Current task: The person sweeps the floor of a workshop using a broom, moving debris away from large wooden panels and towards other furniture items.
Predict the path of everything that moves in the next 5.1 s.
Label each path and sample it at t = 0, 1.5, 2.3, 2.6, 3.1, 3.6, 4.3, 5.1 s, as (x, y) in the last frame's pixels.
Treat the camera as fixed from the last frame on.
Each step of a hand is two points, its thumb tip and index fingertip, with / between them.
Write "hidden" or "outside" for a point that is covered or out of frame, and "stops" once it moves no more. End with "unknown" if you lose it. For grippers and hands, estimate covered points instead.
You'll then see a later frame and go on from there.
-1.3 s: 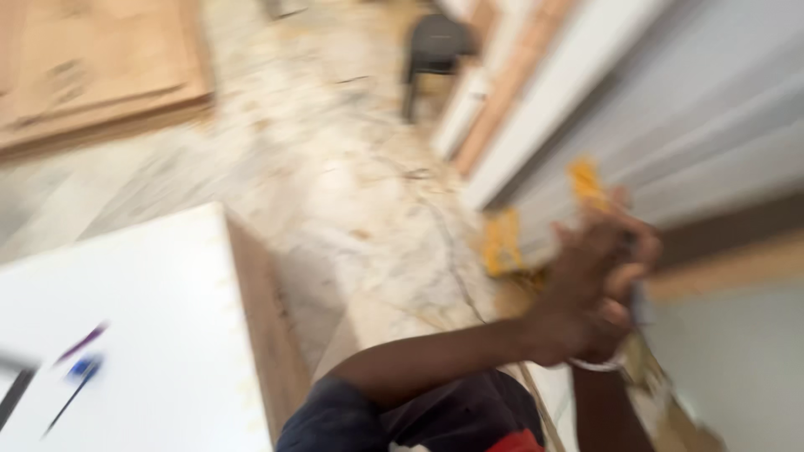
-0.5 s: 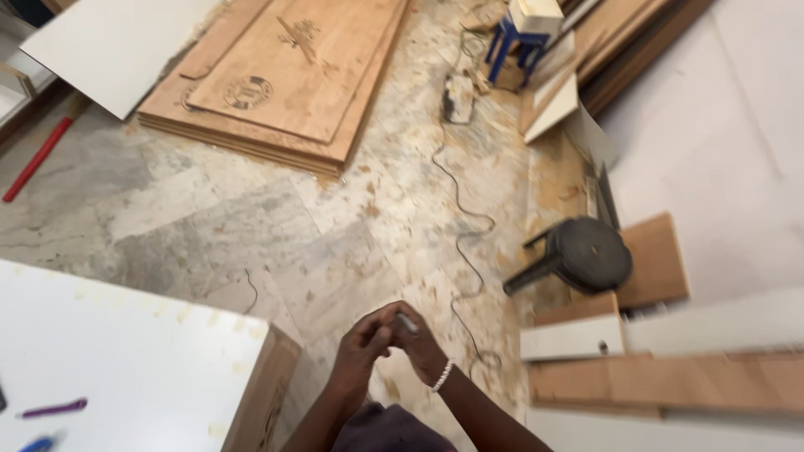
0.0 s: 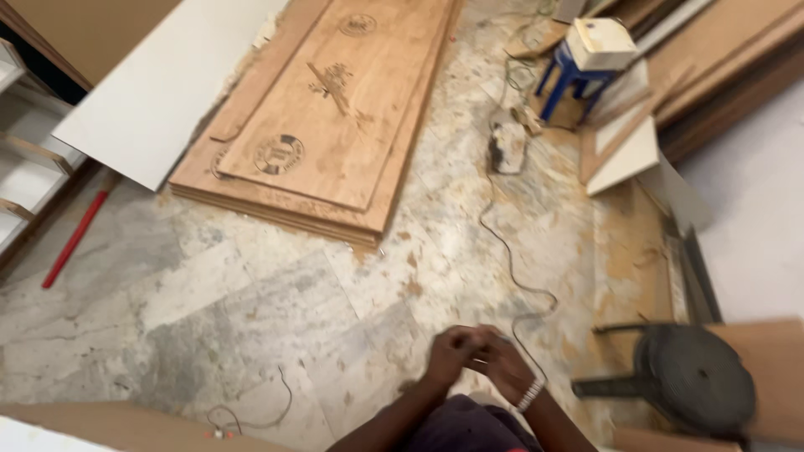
light blue pencil: (500, 342) (547, 18) outside outside outside outside outside outside
left hand: (481, 337)/(482, 338) outside/(534, 3) outside outside outside outside outside outside
right hand: (488, 333)/(475, 332) (538, 11)/(534, 17) outside outside outside outside outside outside

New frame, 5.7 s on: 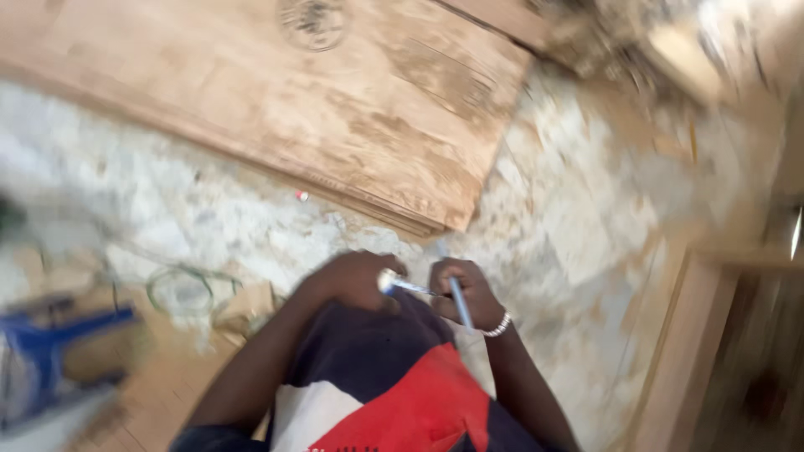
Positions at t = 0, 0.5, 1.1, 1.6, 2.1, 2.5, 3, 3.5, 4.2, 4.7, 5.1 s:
blue and white tape measure: (389, 281) (331, 292) (153, 246) outside outside outside outside outside outside outside outside
light blue pencil: (459, 301) (370, 257) (181, 194) outside outside outside outside outside outside outside outside
left hand: (390, 311)/(392, 274) (360, 303)/(330, 276) (189, 244)/(183, 232) (8, 204)/(25, 200) outside outside outside outside outside outside outside
right hand: (436, 297)/(451, 290) (355, 278)/(360, 261) (173, 223)/(176, 199) outside outside outside outside outside outside outside outside

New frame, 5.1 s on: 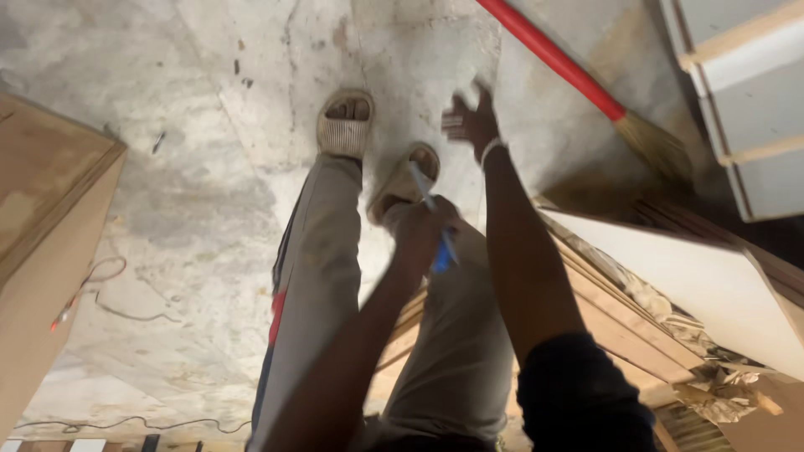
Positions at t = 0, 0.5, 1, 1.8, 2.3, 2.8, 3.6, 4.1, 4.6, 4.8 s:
red-handled grass broom: (584, 83) (563, 130) (574, 329) outside outside outside outside outside outside outside
blue and white tape measure: (442, 256) (457, 264) (391, 451) outside outside outside outside outside outside outside
light blue pencil: (430, 205) (439, 213) (416, 391) outside outside outside outside outside outside outside
left hand: (448, 218)/(456, 225) (458, 231)/(462, 229) (422, 422)/(415, 429) outside outside outside outside outside outside outside
right hand: (455, 104)/(477, 85) (472, 104)/(469, 105) (483, 401)/(494, 375) outside outside outside outside outside outside outside

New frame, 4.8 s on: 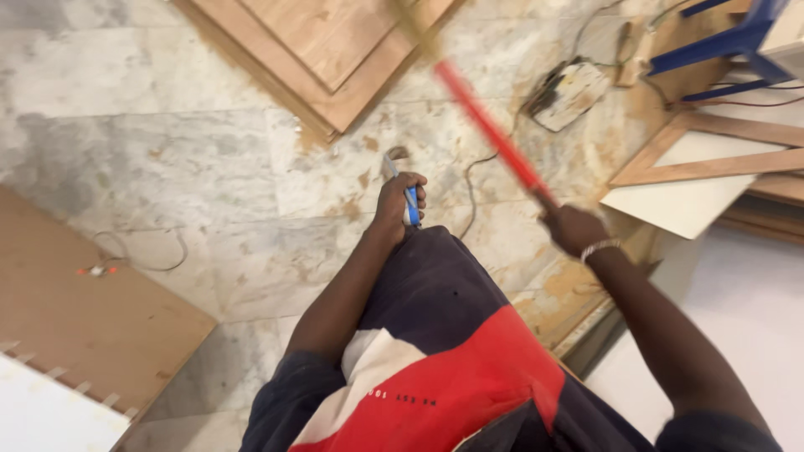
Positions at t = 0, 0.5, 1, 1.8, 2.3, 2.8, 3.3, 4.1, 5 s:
red-handled grass broom: (467, 103) (448, 124) outside outside outside outside outside outside outside
blue and white tape measure: (411, 207) (486, 140) (575, 60) outside (491, 7) outside outside outside outside
light blue pencil: (394, 168) (466, 96) (548, 18) outside outside outside outside outside outside
left hand: (413, 176)/(421, 181) (489, 104)/(496, 113) (573, 23)/(578, 31) outside outside outside outside outside outside
right hand: (543, 216)/(540, 197) (541, 151)/(520, 138) (679, 40)/(681, 12) outside outside outside outside outside outside

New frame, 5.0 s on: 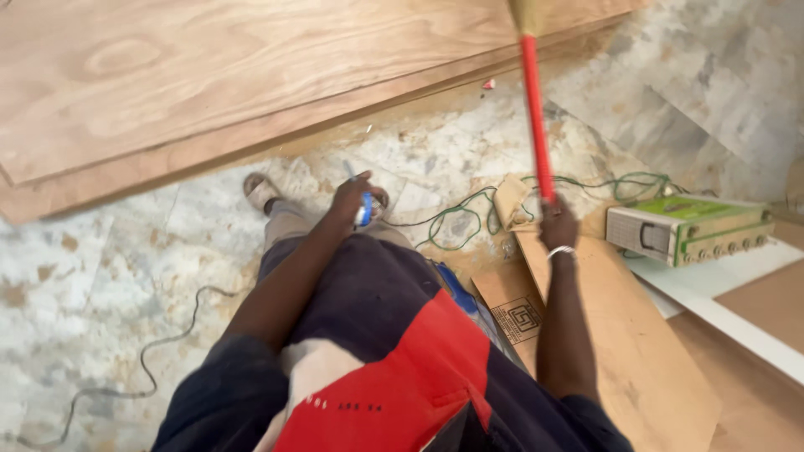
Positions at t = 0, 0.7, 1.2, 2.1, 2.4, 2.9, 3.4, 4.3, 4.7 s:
red-handled grass broom: (534, 94) (183, 153) (203, 4) (64, 43) outside outside outside (254, 27) outside
blue and white tape measure: (364, 210) (265, 201) (290, 124) (67, 148) (147, 134) (143, 109) (141, 87) (252, 133) (451, 110)
light blue pencil: (350, 171) (233, 178) (279, 80) (21, 140) (109, 98) (101, 85) (106, 57) (220, 92) (440, 68)
left hand: (365, 181)/(370, 182) (249, 173)/(263, 177) (283, 83)/(294, 96) (39, 135)/(51, 129) (127, 108)/(138, 107) (104, 75)/(125, 74) (115, 53)/(133, 51) (231, 92)/(255, 93) (444, 68)/(457, 79)
right hand: (525, 214)/(530, 211) (282, 218)/(271, 180) (263, 133)/(266, 100) (191, 107)/(180, 82) (279, 45)/(293, 26) (94, 49)/(80, 22) outside (349, 123)/(345, 105) (533, 54)/(541, 42)

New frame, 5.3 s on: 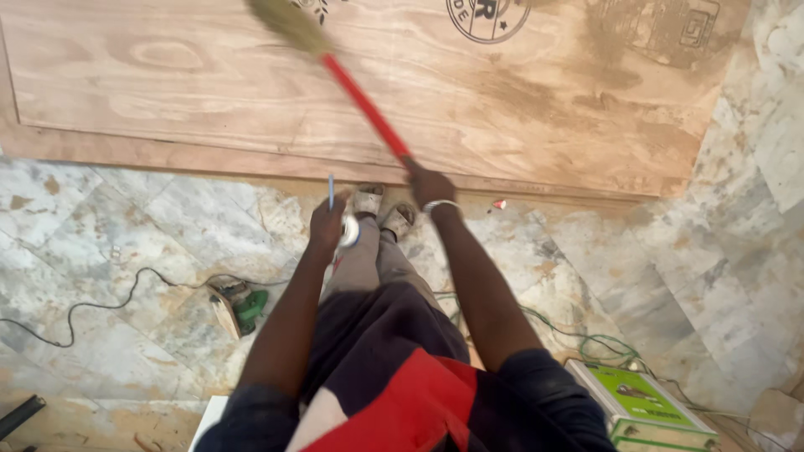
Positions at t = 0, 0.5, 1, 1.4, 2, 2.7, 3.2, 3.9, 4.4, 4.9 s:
red-handled grass broom: (345, 82) (564, 65) (409, 8) (659, 89) (491, 161) (700, 227) (535, 200) (632, 130) (713, 126) (672, 211)
blue and white tape measure: (348, 231) (359, 228) (446, 156) (613, 205) (501, 245) (542, 309) (573, 296) (630, 223) (682, 215) (643, 294)
light blue pencil: (332, 192) (347, 196) (447, 110) (636, 171) (500, 209) (536, 275) (563, 263) (621, 188) (683, 180) (642, 258)
left hand: (341, 198)/(347, 198) (357, 198)/(363, 197) (460, 115)/(458, 110) (639, 178)/(631, 169) (513, 225)/(502, 227) (549, 281)/(547, 286) (579, 274)/(579, 271) (635, 194)/(628, 201) (693, 190)/(680, 193) (661, 269)/(651, 260)
right hand: (411, 177)/(409, 160) (546, 156)/(560, 142) (464, 126)/(461, 103) (635, 171)/(649, 152) (544, 279)/(543, 256) (687, 309)/(691, 293) (602, 272)/(602, 249) (669, 229)/(673, 202) (718, 221)/(714, 205) (698, 305)/(701, 280)

